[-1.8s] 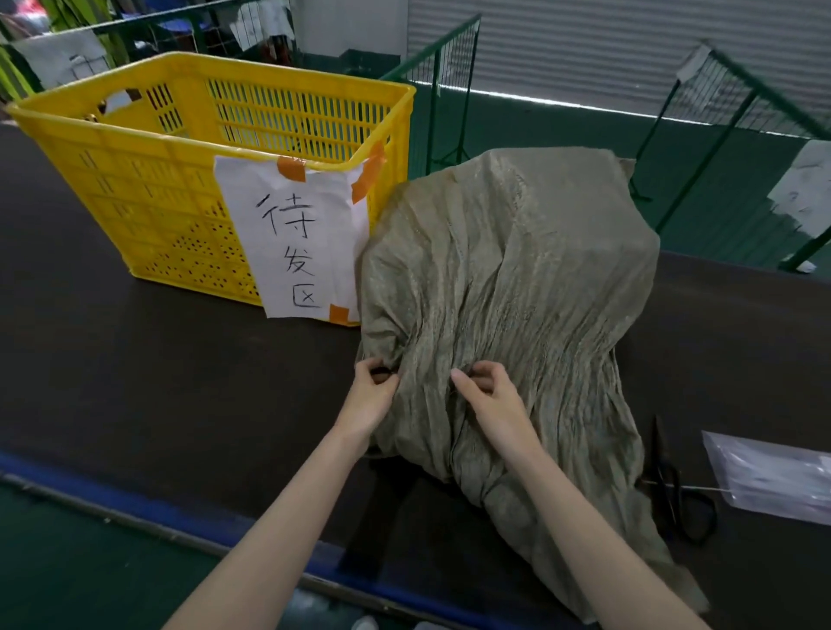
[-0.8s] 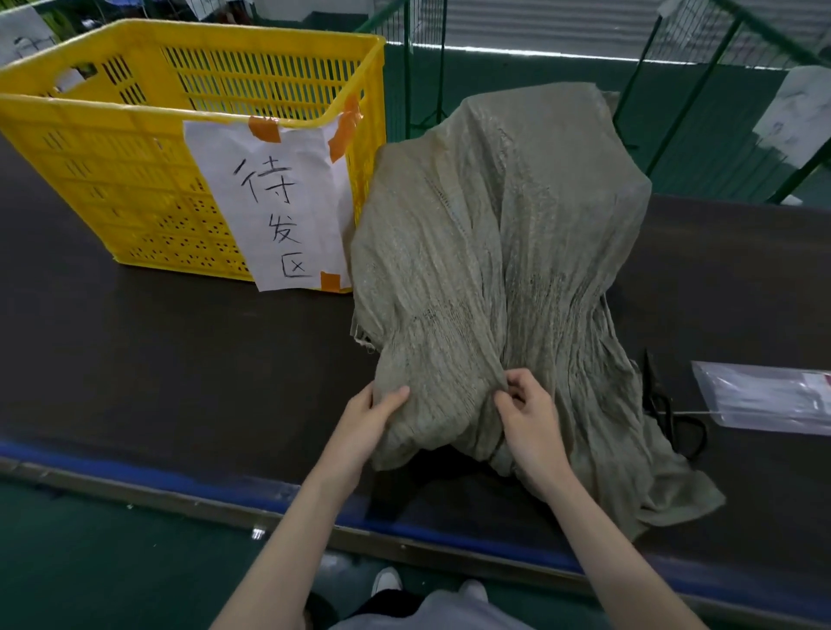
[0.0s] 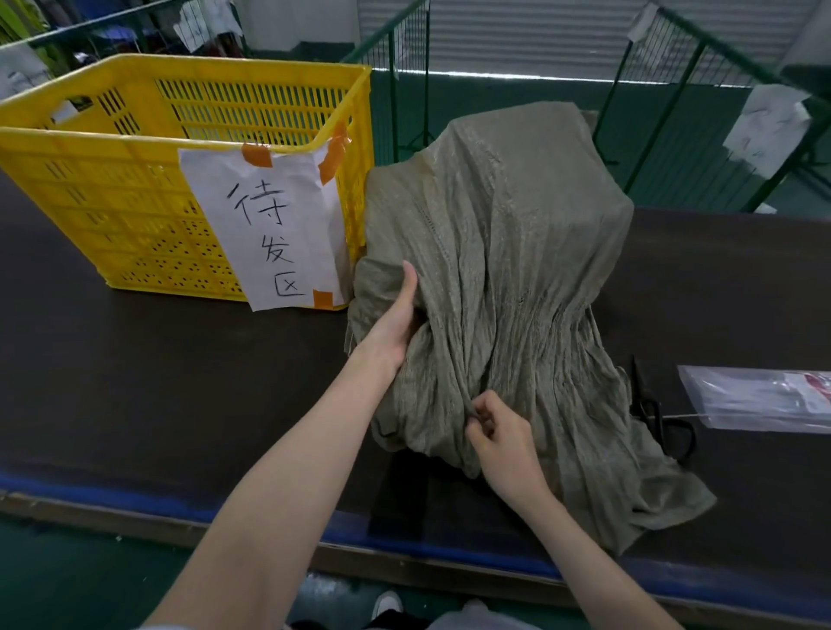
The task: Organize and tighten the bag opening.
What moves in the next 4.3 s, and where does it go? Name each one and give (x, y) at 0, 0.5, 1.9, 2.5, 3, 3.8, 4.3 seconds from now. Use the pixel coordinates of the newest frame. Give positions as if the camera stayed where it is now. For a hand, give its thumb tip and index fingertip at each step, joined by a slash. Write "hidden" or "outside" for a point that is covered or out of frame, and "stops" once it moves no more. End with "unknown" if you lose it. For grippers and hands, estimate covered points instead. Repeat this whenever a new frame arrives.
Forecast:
left hand: (415, 262)/(447, 295) (448, 316)/(450, 323) (415, 348)/(426, 359) (465, 290)/(466, 318) (454, 316)/(454, 318) (522, 298)/(506, 313) (498, 302)/(493, 302)
right hand: (470, 420)/(470, 428) (474, 407)/(470, 405) (492, 365)/(496, 362) (488, 367)/(490, 366) (499, 362)/(506, 365) (477, 362)/(469, 345) (544, 338)/(587, 335)

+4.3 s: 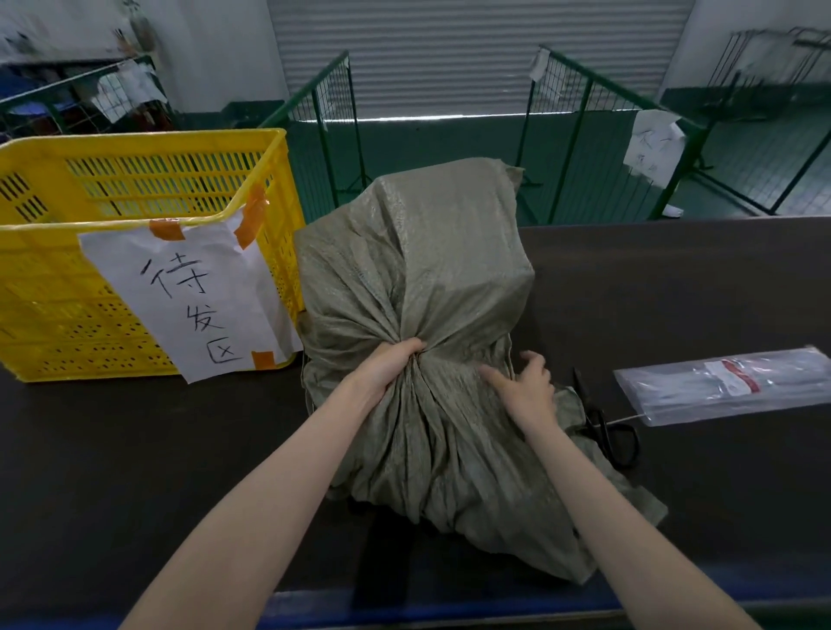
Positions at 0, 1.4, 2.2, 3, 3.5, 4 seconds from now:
grey-green woven sack: (428, 357) (430, 362) (431, 360) (444, 354) (410, 288) (401, 282)
left hand: (430, 340)/(428, 340) (429, 363)/(432, 364) (446, 352)/(447, 366) (472, 358)/(472, 363) (415, 246)/(428, 250) (399, 247)/(405, 253)
right hand: (480, 369)/(521, 358) (464, 387)/(454, 382) (468, 369)/(466, 355) (448, 389)/(447, 400) (431, 439)/(440, 374) (437, 404)/(446, 360)

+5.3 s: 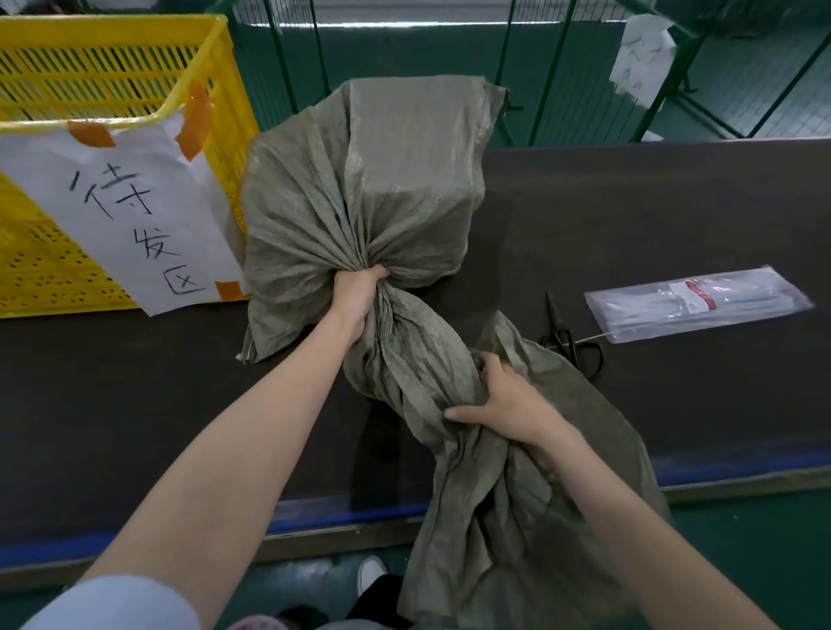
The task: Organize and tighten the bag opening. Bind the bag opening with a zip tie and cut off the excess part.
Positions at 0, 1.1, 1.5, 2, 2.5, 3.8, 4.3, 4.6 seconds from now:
grey-green woven sack: (383, 288) (389, 288) (386, 286) (384, 285) (384, 281) (363, 274) (363, 277) (372, 261)
white zip tie: (592, 338) hidden hidden (552, 250) (532, 270) (491, 291) (475, 282) (430, 268)
left hand: (389, 271)/(380, 262) (389, 273)/(383, 258) (389, 273)/(379, 264) (390, 274)/(383, 264) (395, 271)/(391, 268) (335, 250)/(360, 267) (343, 290)/(354, 285) (287, 269)/(304, 268)
right hand: (441, 412)/(478, 355) (593, 325)/(583, 321) (591, 326)/(580, 318) (566, 256)/(561, 251) (462, 263)/(465, 273) (394, 277)/(397, 283) (395, 277)/(391, 281) (405, 270)/(418, 272)

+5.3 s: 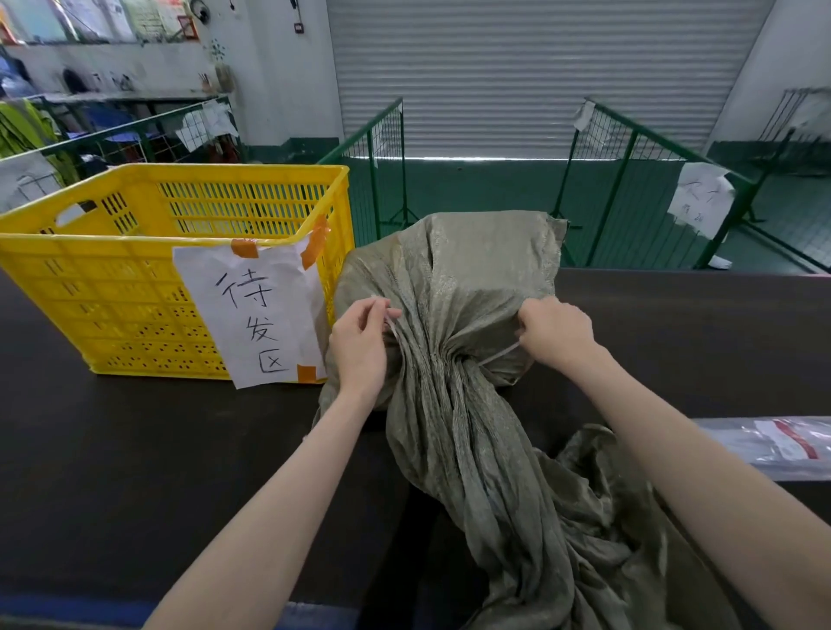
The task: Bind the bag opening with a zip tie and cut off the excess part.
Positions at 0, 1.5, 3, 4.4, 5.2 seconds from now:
white zip tie: (491, 359) (430, 328) (439, 314) (445, 320) (444, 320)
left hand: (378, 302)/(394, 307) (410, 308)/(413, 322) (434, 307)/(427, 326) (438, 313)/(441, 314) (423, 328)/(428, 330)
right hand: (526, 327)/(529, 324) (459, 317)/(447, 321) (444, 315)/(445, 323) (456, 300)/(458, 317) (497, 296)/(495, 311)

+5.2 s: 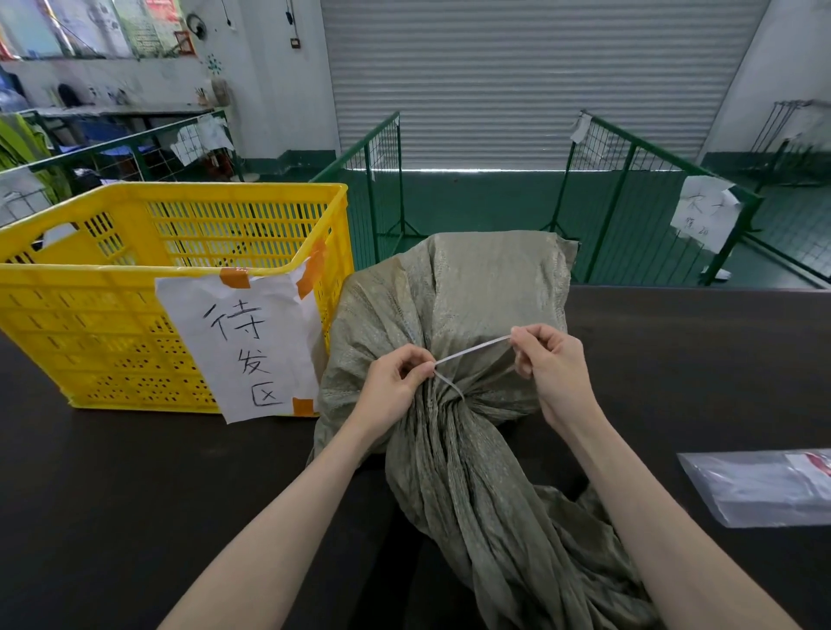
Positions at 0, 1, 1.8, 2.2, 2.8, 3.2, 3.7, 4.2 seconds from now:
grey-green woven sack: (444, 396) (454, 393) (458, 396) (460, 399) (458, 408) (463, 420) (458, 428) (456, 431)
white zip tie: (454, 356) (490, 352) (522, 355) (534, 359) (537, 372) (548, 388) (528, 382) (533, 394)
left hand: (431, 364)/(437, 367) (451, 372)/(455, 373) (464, 380)/(463, 382) (464, 388)/(462, 388) (458, 398)/(459, 400) (461, 414)/(465, 415) (448, 422)/(451, 421) (445, 429)/(445, 427)
right hand: (513, 329)/(512, 347) (522, 319)/(523, 362) (509, 343)/(507, 384) (525, 346)/(525, 390) (524, 360)/(516, 402) (537, 391)/(532, 416) (603, 472)/(595, 451) (562, 554)/(563, 543)

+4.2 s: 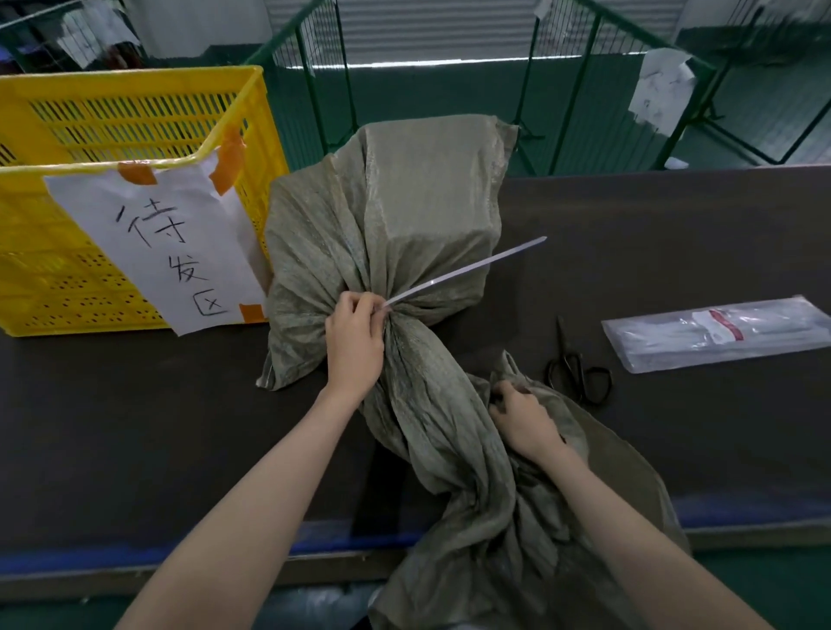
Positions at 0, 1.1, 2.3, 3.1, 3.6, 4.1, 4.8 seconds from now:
white zip tie: (461, 270) (466, 281) (454, 264) (294, 313) (280, 306) (280, 305) (288, 286)
black scissors: (574, 369) (565, 353) (566, 270) (448, 326) (429, 310) (422, 314) (421, 316)
left hand: (380, 309)/(382, 309) (379, 312)/(380, 313) (381, 305)/(385, 309) (326, 310)/(335, 304) (296, 303)/(303, 299) (289, 304)/(296, 301) (297, 287)/(304, 286)
right hand: (491, 404)/(494, 398) (559, 362)/(552, 359) (572, 296)/(582, 281) (436, 354)/(473, 338) (433, 336)/(462, 312) (419, 330)/(444, 300) (414, 331)/(444, 307)

